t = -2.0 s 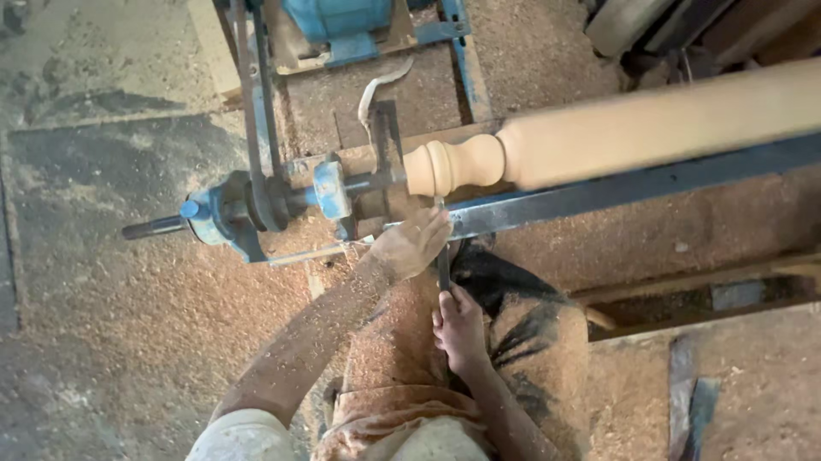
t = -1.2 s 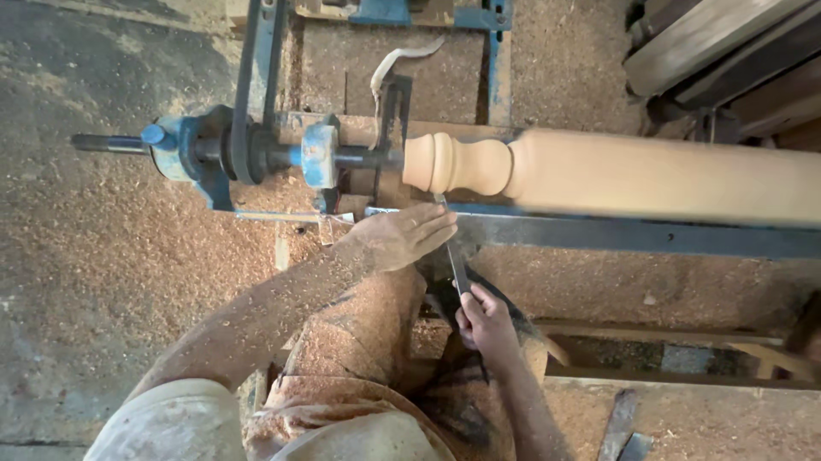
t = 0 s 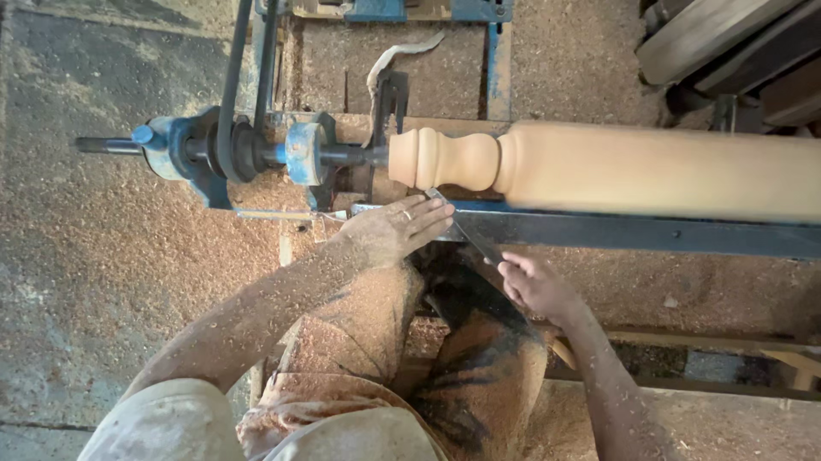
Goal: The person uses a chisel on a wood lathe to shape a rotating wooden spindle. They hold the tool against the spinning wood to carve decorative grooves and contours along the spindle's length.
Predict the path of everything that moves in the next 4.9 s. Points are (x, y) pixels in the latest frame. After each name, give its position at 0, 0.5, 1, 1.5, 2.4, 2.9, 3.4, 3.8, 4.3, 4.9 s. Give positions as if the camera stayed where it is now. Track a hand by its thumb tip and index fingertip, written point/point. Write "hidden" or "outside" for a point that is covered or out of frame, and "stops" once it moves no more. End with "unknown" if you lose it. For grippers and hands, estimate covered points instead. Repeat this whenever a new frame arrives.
flat steel chisel with pointed tang: (491, 259) (481, 267) (462, 276) (434, 281) (456, 299) (470, 286) (458, 278) (432, 282) (402, 278) (405, 272)
left hand: (413, 242)/(449, 216) (432, 246)/(458, 217) (449, 260)/(461, 216) (449, 254)/(451, 218) (447, 164)/(448, 112) (412, 258)/(450, 229) (424, 245)/(441, 223) (430, 236)/(439, 220) (428, 223)/(432, 212) (432, 218)/(439, 205)
right hand: (500, 270)/(493, 264) (475, 279)/(471, 253) (452, 293)/(456, 266) (428, 286)/(427, 270) (443, 301)/(444, 288) (475, 282)/(456, 290) (459, 284)/(445, 285) (430, 286)/(418, 285) (392, 274)/(387, 273) (401, 269)/(387, 268)

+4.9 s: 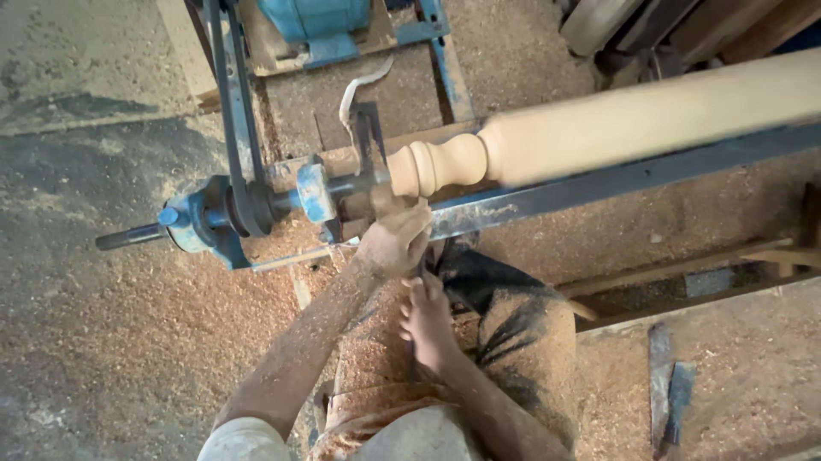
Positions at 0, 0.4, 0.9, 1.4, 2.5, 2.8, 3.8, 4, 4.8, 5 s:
flat steel chisel with pointed tang: (422, 279) (422, 290) (416, 284) (415, 283) (411, 283) (407, 280) (492, 305) (474, 274) (484, 274) (483, 273)
left hand: (433, 223)/(436, 209) (401, 257)/(428, 225) (429, 247)/(427, 213) (427, 252)/(429, 215) (435, 243)/(428, 208) (414, 232)/(424, 199) (442, 270)/(473, 239) (432, 253)/(457, 221) (443, 256)/(457, 221) (442, 256)/(457, 221)
right hand: (416, 279)/(402, 282) (407, 288)/(409, 286) (412, 287)/(418, 262) (412, 286)/(419, 263) (408, 281)/(419, 260) (400, 273)/(412, 252) (499, 317)/(482, 315) (472, 273)/(457, 272) (481, 277)/(470, 257) (480, 274)/(467, 255)

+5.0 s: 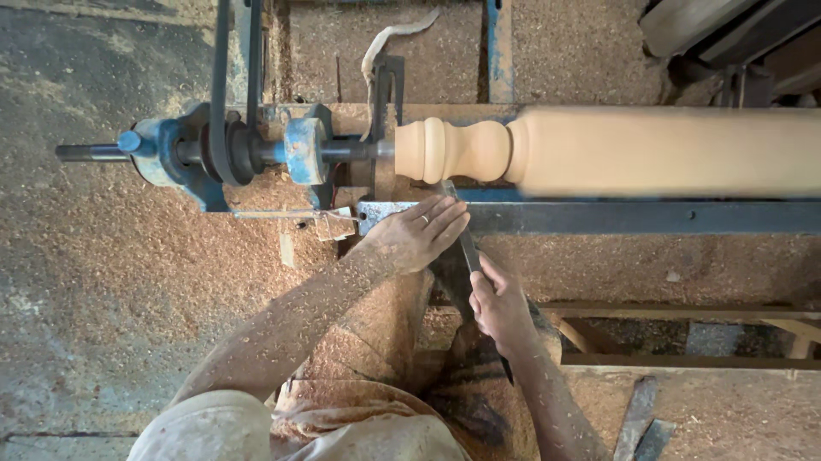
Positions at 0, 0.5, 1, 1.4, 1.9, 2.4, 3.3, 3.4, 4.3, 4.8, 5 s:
flat steel chisel with pointed tang: (476, 273) (476, 270) (470, 269) (479, 262) (477, 255) (465, 266) (424, 272) (419, 275) (550, 411) (527, 414) (498, 354)
left hand: (438, 245)/(462, 213) (433, 243)/(460, 210) (430, 239)/(460, 206) (428, 249)/(460, 214) (423, 243)/(451, 210) (435, 253)/(450, 213) (447, 240)/(448, 210) (446, 235)/(448, 209) (429, 158)/(432, 99) (392, 134)/(404, 100) (416, 213)/(431, 190)
right hand: (472, 273)/(465, 250) (473, 274)/(470, 248) (468, 257)/(470, 240) (478, 261)/(478, 244) (475, 255)/(470, 234) (463, 266)/(463, 244) (415, 274)/(429, 250) (409, 272)/(423, 247) (542, 406)/(552, 388) (516, 404)/(526, 398) (498, 355)/(486, 346)

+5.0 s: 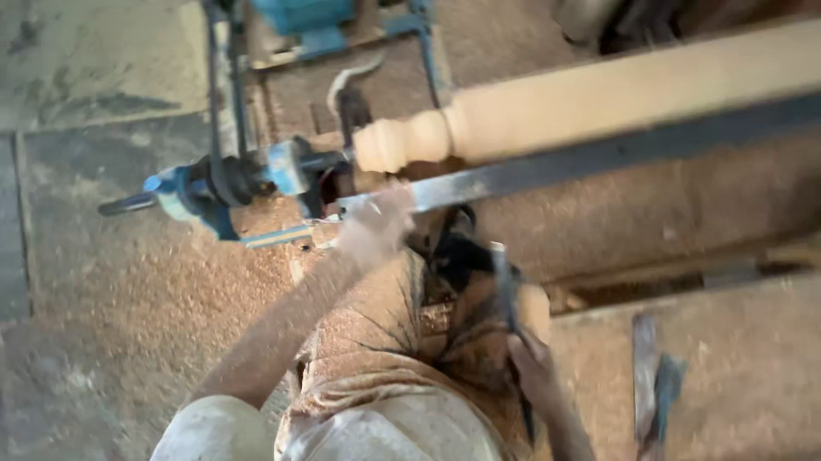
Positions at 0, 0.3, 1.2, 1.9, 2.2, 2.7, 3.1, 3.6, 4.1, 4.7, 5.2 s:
flat steel chisel with pointed tang: (513, 336) (463, 258) (463, 253) (444, 262) (431, 262) (415, 263) (445, 264) (465, 252) (439, 263) (477, 289) (576, 397)
left hand: (402, 214)/(410, 189) (416, 244)/(444, 216) (430, 239)/(438, 210) (432, 231)/(432, 211) (431, 226)/(429, 210) (429, 224)/(425, 209) (440, 248)/(438, 209) (435, 249)/(441, 207) (435, 239)/(433, 208) (420, 199)/(418, 172) (405, 157)/(385, 126)
right hand: (513, 336)/(501, 332) (471, 259)/(458, 270) (475, 273)/(468, 250) (455, 284)/(456, 259) (440, 287)/(446, 261) (421, 285)/(429, 262) (456, 281)/(456, 257) (476, 270)/(470, 247) (448, 284)/(451, 258) (479, 301)/(479, 280) (539, 405)/(555, 387)

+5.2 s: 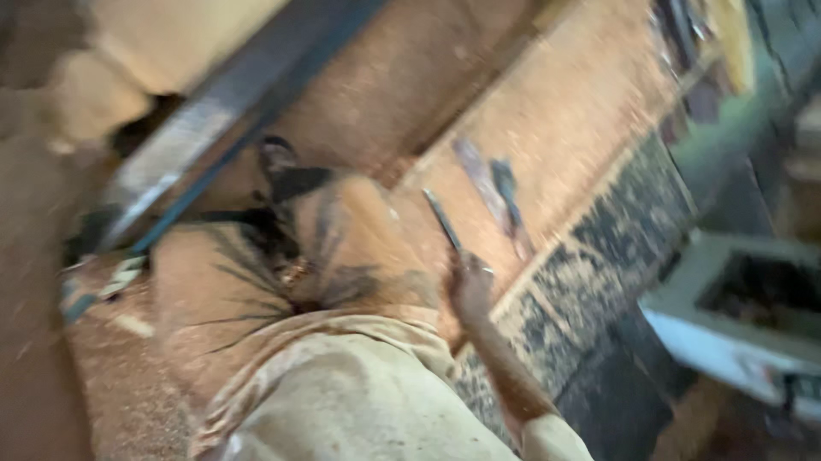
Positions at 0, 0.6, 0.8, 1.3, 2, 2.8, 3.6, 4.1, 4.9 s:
long round-nosed steel gouge: hidden (426, 274) (421, 250) (312, 226) (315, 214) (309, 209) (300, 207) (296, 207) (292, 209)
left hand: (140, 133)/(87, 110) (258, 187)/(190, 135) (384, 224)/(385, 173) (259, 200)/(254, 160) (252, 193)/(243, 159) (245, 187)/(231, 148) (238, 187)/(220, 148) (225, 176)/(213, 143) (228, 176)/(216, 139)
right hand: (444, 268)/(447, 246) (435, 284)/(433, 296) (427, 267)/(429, 278) (337, 247)/(353, 258) (340, 224)/(335, 233) (321, 218)/(305, 198) (314, 219)/(299, 200) (311, 220)/(300, 199) (302, 222)/(293, 199)

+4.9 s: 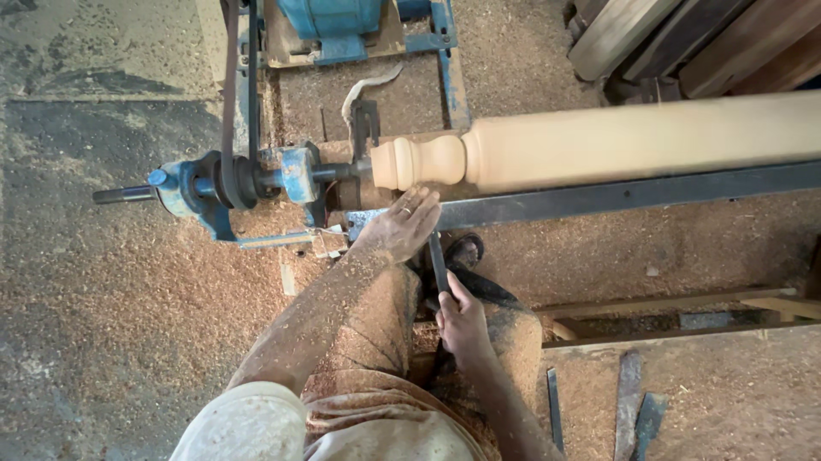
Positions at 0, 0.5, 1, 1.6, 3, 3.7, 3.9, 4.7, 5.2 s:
long round-nosed steel gouge: (443, 282) (437, 282) (434, 282) (426, 283) (461, 290) (450, 288) (446, 288) (475, 287) (471, 287)
left hand: (423, 228)/(440, 202) (428, 229)/(440, 201) (432, 229)/(442, 199) (444, 234)/(446, 199) (451, 232)/(462, 215) (447, 236)/(467, 215) (447, 236)/(467, 215) (455, 232)/(467, 211) (458, 231)/(471, 211)
right hand: (440, 296)/(445, 273) (436, 295)/(438, 273) (430, 295)/(436, 273) (421, 296)/(427, 273) (459, 305)/(460, 283) (446, 303)/(449, 281) (442, 300)/(445, 278) (477, 301)/(478, 279) (474, 304)/(476, 280)

